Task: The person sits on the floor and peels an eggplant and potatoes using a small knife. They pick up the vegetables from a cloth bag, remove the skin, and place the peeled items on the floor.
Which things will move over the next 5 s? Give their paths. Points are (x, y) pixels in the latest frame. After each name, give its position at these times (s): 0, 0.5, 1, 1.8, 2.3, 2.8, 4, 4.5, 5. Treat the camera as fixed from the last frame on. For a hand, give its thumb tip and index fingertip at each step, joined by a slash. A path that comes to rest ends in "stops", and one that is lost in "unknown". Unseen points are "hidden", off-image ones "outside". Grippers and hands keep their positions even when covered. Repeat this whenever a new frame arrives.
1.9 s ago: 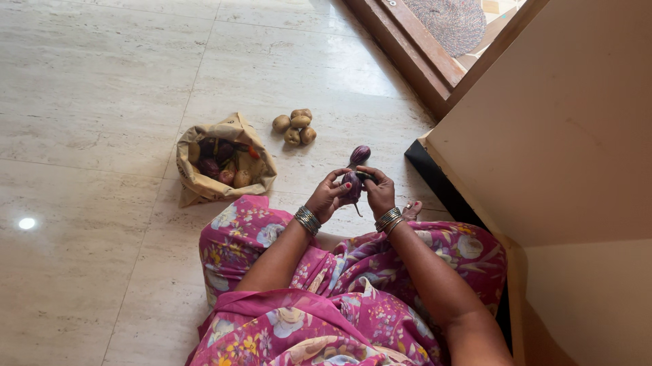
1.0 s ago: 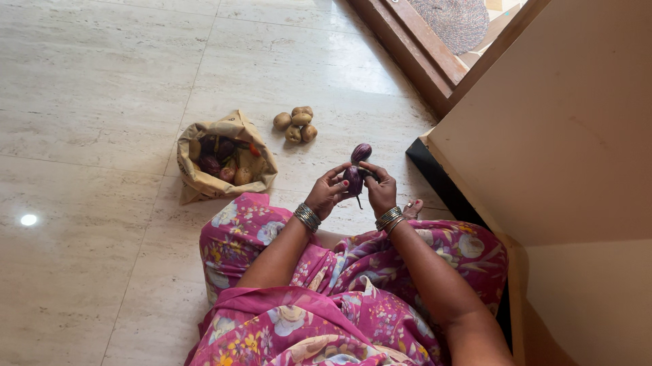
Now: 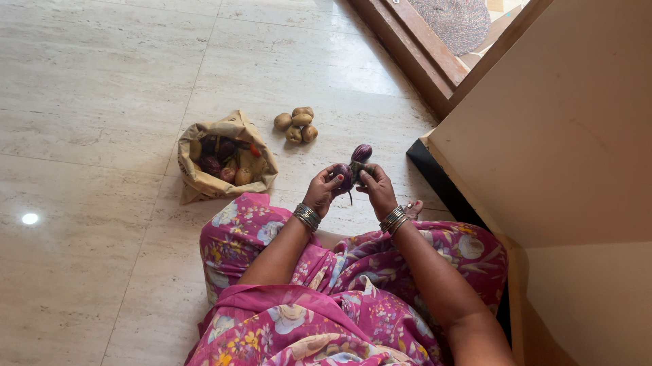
dark green scouring pad: (358, 171) (358, 174) (357, 174) (353, 177) (346, 173) (360, 172) (343, 172) (358, 172) (341, 176)
left hand: (341, 175)/(342, 166) (343, 176)/(347, 171) (345, 179)/(345, 169) (339, 174)/(342, 167) (335, 172)/(340, 169) (340, 177)/(344, 172) (338, 173)/(336, 165) (347, 185)/(345, 164) (335, 173)/(326, 156)
right hand: (363, 173)/(360, 171) (355, 181)/(354, 159) (357, 177)/(360, 168) (357, 177)/(362, 168) (352, 179)/(347, 167) (357, 177)/(361, 162) (355, 183)/(344, 168) (365, 177)/(357, 163) (349, 186)/(339, 175)

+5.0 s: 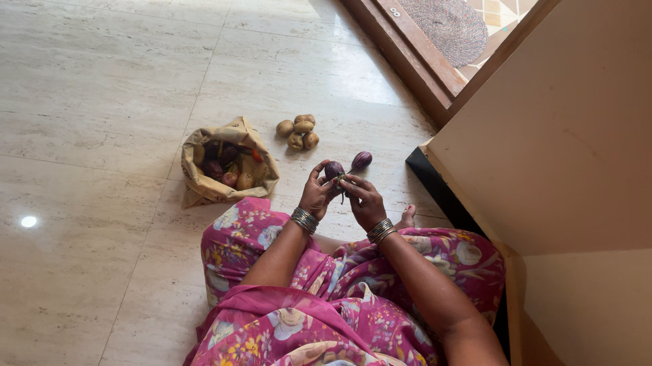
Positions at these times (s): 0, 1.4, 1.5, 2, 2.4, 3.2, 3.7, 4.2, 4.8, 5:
small purple eggplant with long stem: (334, 174) (349, 183) (346, 181) (353, 183) (338, 170) (343, 182) (352, 186) (340, 174) (344, 179) (342, 172)
dark green scouring pad: (342, 181) (351, 174) (347, 175) (361, 174) (348, 180) (347, 174) (357, 175) (349, 176) stops
left hand: (336, 179)/(327, 161) (348, 187)/(348, 169) (346, 184)/(347, 169) (352, 191)/(350, 170) (341, 177)/(339, 165) (344, 181)/(341, 164) (348, 186)/(349, 170) (340, 177)/(336, 164) (346, 182)/(343, 166) (340, 178)/(336, 161)
right hand: (350, 192)/(341, 180) (363, 185)/(354, 173) (360, 187)/(350, 175) (369, 180)/(363, 168) (355, 189)/(347, 179) (357, 188)/(349, 177) (367, 182)/(359, 171) (359, 184)/(351, 175) stops

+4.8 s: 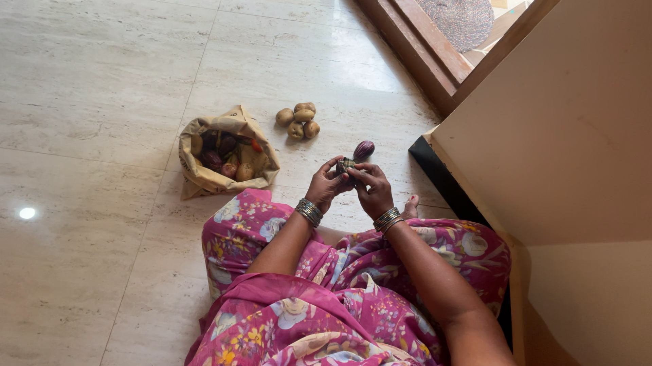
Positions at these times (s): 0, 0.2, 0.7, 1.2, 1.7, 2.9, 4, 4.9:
dark green scouring pad: (347, 166) (349, 168) (358, 166) (351, 170) (349, 167) (352, 172) (356, 170) (361, 167)
left hand: (345, 174)/(342, 157) (339, 170)/(335, 152) (352, 180)/(349, 162) (342, 172)/(337, 157) (345, 175)/(343, 159) (339, 172)/(336, 158) (352, 185)/(349, 167) (352, 184)/(349, 162)
right hand: (357, 180)/(349, 169) (357, 179)/(350, 169) (367, 172)/(360, 163) (360, 178)/(353, 167) (362, 180)/(352, 169) (358, 180)/(352, 169) (364, 174)/(357, 165) (367, 171)/(360, 161)

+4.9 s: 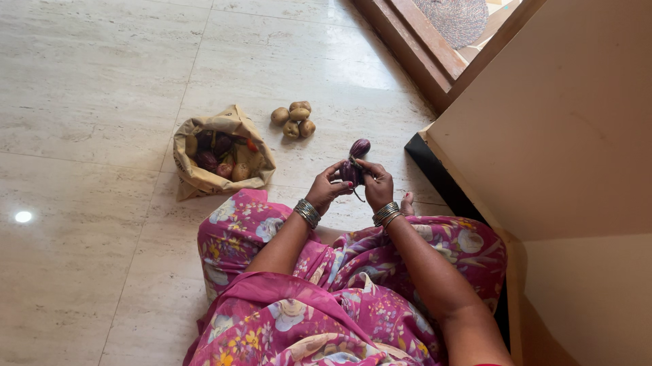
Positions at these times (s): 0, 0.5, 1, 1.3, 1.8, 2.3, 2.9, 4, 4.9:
small purple eggplant with long stem: (349, 174) (336, 163) (344, 175) (336, 170) (346, 174) (340, 168) (334, 163) (338, 165) (341, 166)
dark green scouring pad: (359, 167) (346, 174) (348, 166) (345, 169) (350, 165) (349, 169) (345, 170) (346, 169) (351, 168)
left hand: (349, 184)/(346, 161) (339, 170)/(331, 152) (350, 182)/(343, 160) (345, 176)/(337, 157) (346, 184)/(342, 156) (344, 177)/(338, 154) (338, 170)/(331, 152) (341, 173)/(334, 152) (341, 175)/(335, 152)
right hand: (364, 171)/(357, 161) (353, 178)/(346, 168) (358, 176)/(349, 165) (354, 180)/(347, 169) (361, 174)/(351, 162) (360, 175)/(351, 164) (354, 179)/(345, 168) (357, 176)/(347, 167) (359, 176)/(352, 164)

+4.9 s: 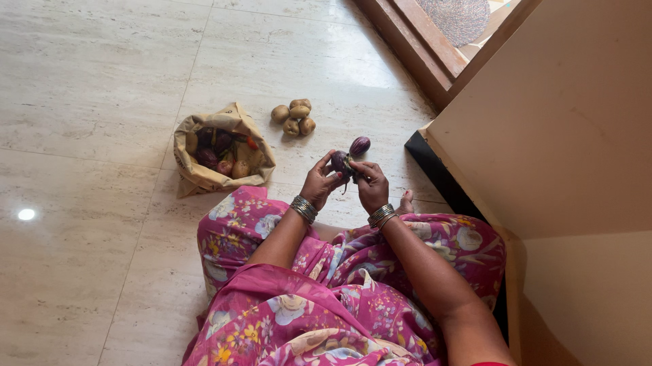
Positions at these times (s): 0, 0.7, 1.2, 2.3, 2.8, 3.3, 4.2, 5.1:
small purple eggplant with long stem: (340, 164) (337, 159) (347, 173) (337, 164) (345, 173) (334, 163) (317, 158) (330, 161)
small striped purple eggplant: (360, 146) (360, 146) (360, 146) (360, 146) (360, 146) (360, 146) (360, 146) (331, 142)
dark green scouring pad: (350, 166) (348, 166) (352, 164) (345, 165) (355, 166) (345, 167) (393, 147) (396, 142)
left hand: (341, 173)/(335, 150) (342, 168)/(332, 147) (350, 182)/(345, 159) (341, 169)/(337, 154) (348, 177)/(345, 160) (337, 166)/(332, 154) (322, 166)/(308, 157) (368, 159)/(376, 148)
right hand: (359, 174)/(351, 162) (356, 174)/(348, 165) (364, 173)/(353, 162) (355, 173)/(347, 163) (364, 171)/(356, 159) (352, 175)/(344, 166) (398, 147)/(395, 137) (401, 144)/(400, 134)

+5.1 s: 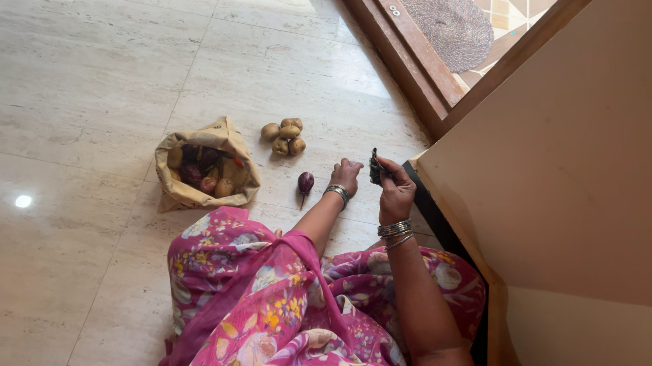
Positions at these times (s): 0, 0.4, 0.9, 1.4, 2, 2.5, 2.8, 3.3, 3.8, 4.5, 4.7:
small striped purple eggplant: (308, 162) (296, 159) (291, 170) (287, 181) stops
dark green scouring pad: (376, 168) (371, 173) (370, 175) (367, 175) (368, 176) (326, 193) (292, 213) (301, 194) (309, 198) (302, 203) (314, 202)
light brown potato: (224, 188) (224, 188) (224, 188) hidden hidden (306, 203) (297, 198) (299, 201) (304, 211) stops
left hand: (353, 176)/(363, 164) (304, 169)/(298, 152) (292, 174)/(291, 160) (241, 176)/(232, 172) (248, 154)/(236, 146) (303, 178)/(318, 185) (294, 178)/(307, 182) (290, 175)/(310, 181) (292, 180)/(310, 188) (294, 180)/(305, 186) (297, 182)/(307, 188)
right hand: (382, 170)/(380, 159) (377, 175)/(375, 164) (375, 174)/(372, 165) (373, 176)/(369, 167) (373, 178)/(374, 166) (326, 195)/(322, 184) (306, 221)/(292, 212) (314, 207)/(302, 198) (321, 204)/(308, 194) (316, 210)/(305, 203) (318, 207)/(309, 196)

